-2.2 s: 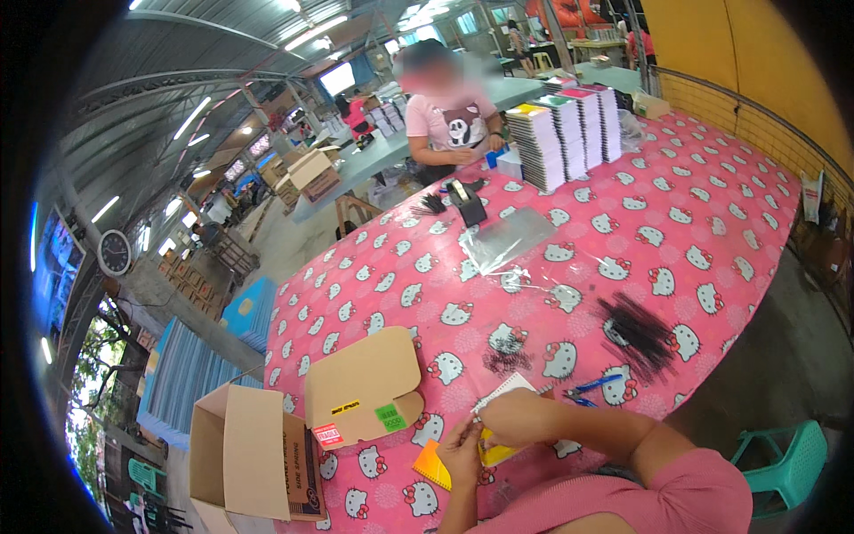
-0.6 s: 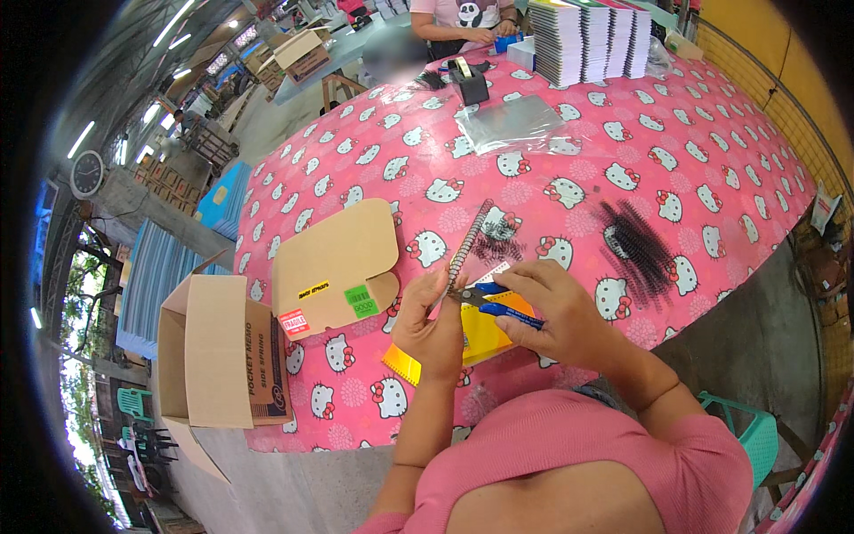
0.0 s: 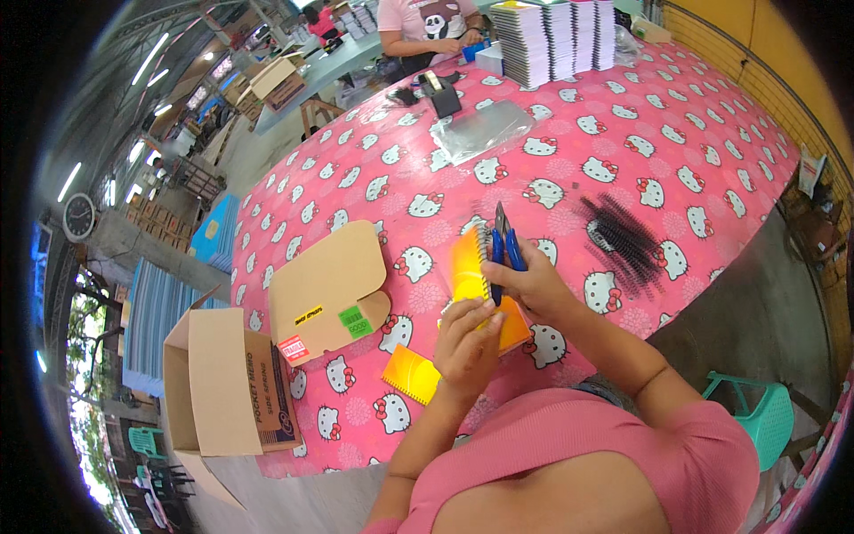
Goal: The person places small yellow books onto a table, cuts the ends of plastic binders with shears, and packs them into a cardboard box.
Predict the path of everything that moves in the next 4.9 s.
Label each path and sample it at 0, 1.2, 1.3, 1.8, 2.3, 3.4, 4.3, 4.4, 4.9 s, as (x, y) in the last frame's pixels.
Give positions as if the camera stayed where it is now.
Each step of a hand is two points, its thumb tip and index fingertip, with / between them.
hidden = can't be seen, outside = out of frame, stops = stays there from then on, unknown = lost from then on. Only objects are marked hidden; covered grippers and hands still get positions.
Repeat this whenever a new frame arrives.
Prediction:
blue-handled shears: (504, 247) (480, 262) (481, 262) (480, 264) (475, 298) (581, 305) stops
small yellow notebook: (470, 267) (449, 352) (451, 350) (445, 355) (452, 380) (434, 374) stops
small yellow notebook: (508, 327) (508, 327) (508, 327) (508, 327) (508, 327) (508, 327) (504, 322) (507, 322) (496, 314)
black plastic spiral binder: hidden hidden hidden hidden hidden hidden (582, 244) (568, 251) (528, 282)
left hand: (501, 318)/(497, 317) (440, 280)/(448, 251) (443, 286)/(452, 255) (440, 292)/(441, 262) (426, 309)/(421, 286) (468, 266)/(453, 247) (485, 306)/(481, 301) stops
right hand: (487, 264)/(485, 249) (493, 272)/(490, 237) (493, 274)/(498, 233) (494, 275)/(492, 234) (478, 318)/(476, 290) (598, 262)/(603, 254) (569, 253)/(573, 251) (560, 258)/(562, 255) (524, 289)/(521, 277)

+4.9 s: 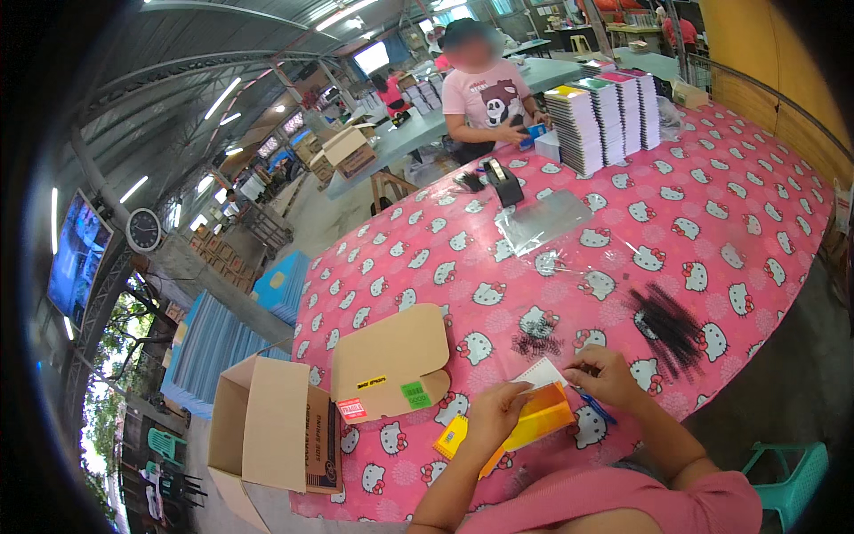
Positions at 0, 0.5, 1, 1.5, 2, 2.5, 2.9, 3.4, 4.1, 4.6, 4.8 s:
small yellow notebook: (534, 405) (548, 411) (555, 413) (553, 416) (569, 409) (552, 414) (551, 417) (557, 418) (535, 423) (533, 431) (536, 435)
black plastic spiral binder: (574, 370) (558, 387) (560, 388) (550, 393) (554, 394) (542, 394) (542, 398) (540, 400) (524, 407) (509, 407) (512, 406)
left hand: (530, 393)/(530, 383) (535, 402)/(531, 392) (536, 403)/(534, 389) (538, 399)/(531, 388) (536, 403)/(534, 390) (534, 402)/(527, 387) (534, 405)/(525, 393) (540, 407)/(532, 395) (529, 417)/(518, 392) (512, 413)/(499, 391) (509, 411)/(496, 396)
right hand: (570, 376)/(568, 365) (557, 392)/(550, 379) (559, 400)/(553, 385) (552, 397)/(549, 382) (552, 393)/(554, 385) (546, 395)/(553, 389) (547, 399)/(553, 387) (549, 402)/(554, 390) (532, 419)/(539, 405) (526, 433)/(535, 415) (525, 429)/(535, 412)

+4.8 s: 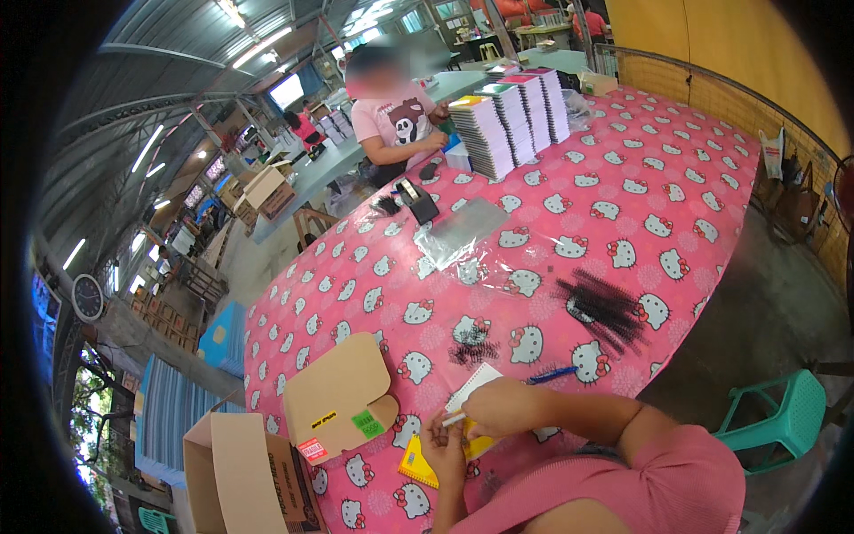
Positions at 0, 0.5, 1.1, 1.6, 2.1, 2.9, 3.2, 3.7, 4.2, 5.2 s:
blue-handled shears: (550, 375) (550, 375) (550, 375) (550, 375) (550, 375) (553, 371) (489, 414) (478, 417) (497, 436) (503, 389)
small yellow notebook: (475, 439) (474, 436) (474, 438) (476, 423) (479, 424) (476, 395) (448, 396) (450, 388) (450, 398) (494, 423)
black plastic spiral binder: (459, 417) (463, 416) (461, 423) (465, 407) (467, 409) (473, 390) (450, 386) (452, 383) (457, 385) (505, 411)
left hand: (460, 422)/(443, 410) (460, 427)/(453, 416) (458, 427)/(450, 416) (461, 419)/(452, 405) (465, 421)/(457, 408) (462, 413)/(447, 409) (450, 414)/(438, 413) (447, 418)/(440, 415) (458, 420)/(453, 425) (471, 388)/(459, 362)
right hand: (478, 436)/(484, 418) (481, 436)/(485, 421) (469, 432)/(476, 418) (469, 410)/(462, 399) (478, 416)/(473, 406) (561, 388)/(566, 357) (510, 430)/(505, 390) (498, 431)/(495, 391) (510, 422)/(497, 441) (491, 414)/(487, 395)

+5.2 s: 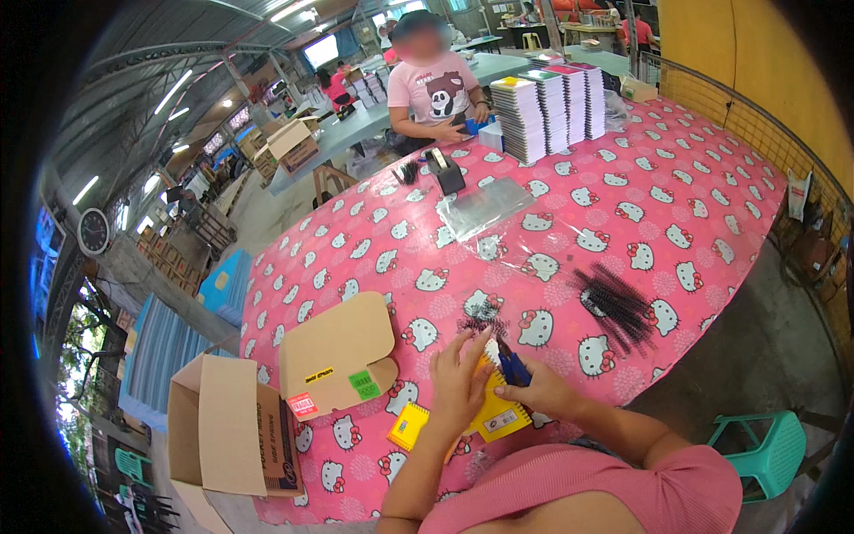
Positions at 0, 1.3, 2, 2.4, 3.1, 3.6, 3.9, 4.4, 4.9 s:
blue-handled shears: (512, 366) (470, 343) (474, 341) (469, 348) (546, 355) (558, 376) stops
small yellow notebook: (496, 400) (438, 423) (442, 420) (445, 421) (412, 432) (415, 426) stops
black plastic spiral binder: (510, 390) (478, 411) (479, 412) (482, 412) (423, 420) (438, 423) (438, 423) hidden hidden
left hand: (481, 360)/(475, 331) (455, 376)/(457, 330) (454, 373)/(456, 336) (458, 373)/(458, 338) (395, 410)/(383, 385) (380, 410)/(375, 405) (395, 401)/(393, 402) (450, 325)/(438, 305) (480, 357)/(466, 330)
right hand: (496, 391)/(494, 371) (493, 352)/(477, 320) (497, 348)/(493, 309) (494, 351)/(490, 319) (544, 368)/(557, 344) (550, 377)/(565, 351) (551, 363)/(562, 340) (582, 336)/(592, 314) (593, 321)/(596, 312)

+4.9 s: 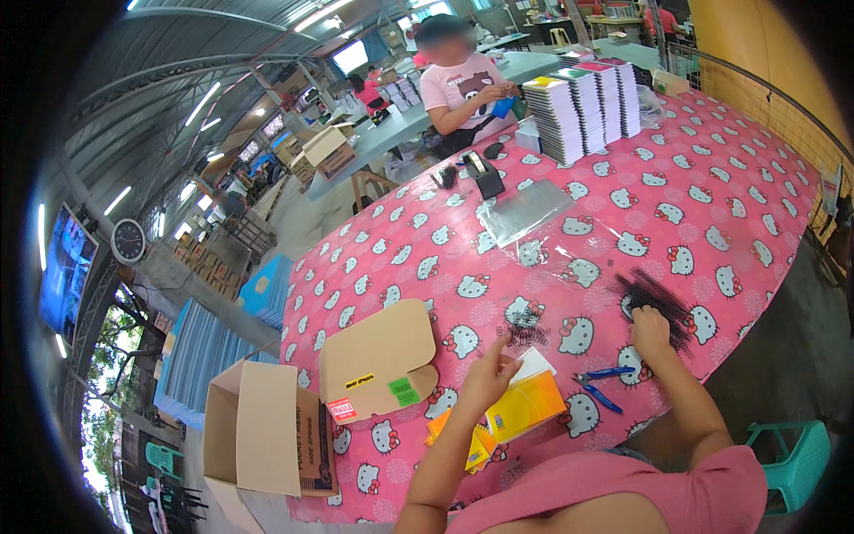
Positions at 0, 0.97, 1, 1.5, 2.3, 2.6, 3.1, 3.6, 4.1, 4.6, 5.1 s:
small yellow notebook: (526, 407) (531, 398) (531, 395) (540, 398) (535, 398) stops
black plastic spiral binder: hidden (593, 339) (589, 343) (556, 384) (546, 389) (550, 391) (537, 396) stops
left hand: (521, 365)/(508, 337) (533, 376)/(528, 359) (533, 378)/(527, 362) (540, 397)/(537, 387) (539, 397)/(533, 386) (540, 400)/(536, 386) (540, 404)/(533, 389) (536, 403)/(529, 391) stops
right hand: (634, 327)/(638, 318) (590, 350)/(590, 340) (587, 354)/(587, 344) (555, 384)/(555, 372) (553, 391)/(552, 382) (552, 392)/(555, 379) (548, 395)/(551, 388) (544, 400)/(549, 386) stops

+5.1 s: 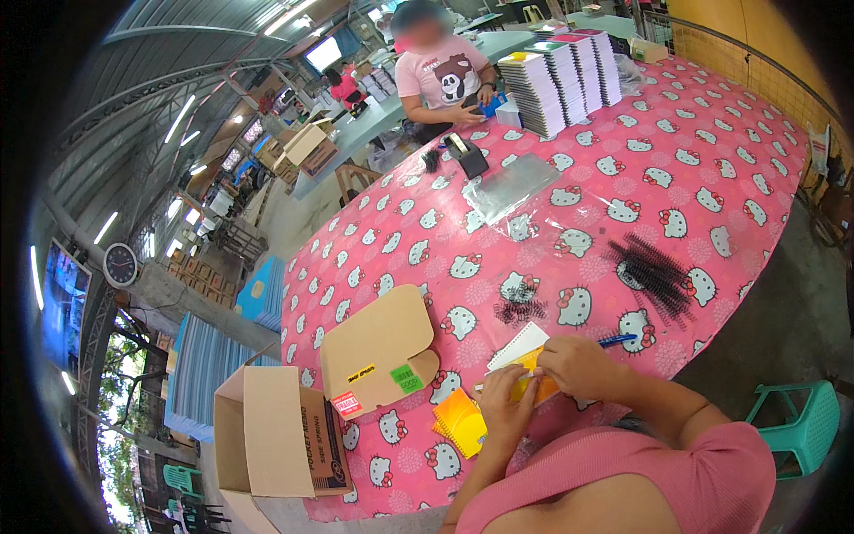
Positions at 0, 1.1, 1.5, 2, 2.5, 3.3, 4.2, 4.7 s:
small yellow notebook: (531, 375) (519, 393) (520, 389) (524, 391) (526, 386) (516, 392) (513, 396) (543, 380)
black plastic spiral binder: (535, 371) (513, 379) (512, 376) (518, 377) (522, 375) (513, 390) (507, 384) (548, 364)
left hand: (536, 379)/(524, 371) (519, 381)/(508, 367) (517, 381)/(509, 372) (519, 381)/(514, 370) (518, 382)/(513, 373) (520, 386)/(512, 377) (504, 392)/(501, 380) (515, 381)/(506, 367)
right hand: (541, 374)/(548, 365) (532, 389)/(540, 378) (533, 374)/(531, 365) (531, 375)/(531, 366) (536, 380)/(533, 370) (536, 400)/(543, 382) (524, 404)/(529, 388) (597, 332)/(599, 308)

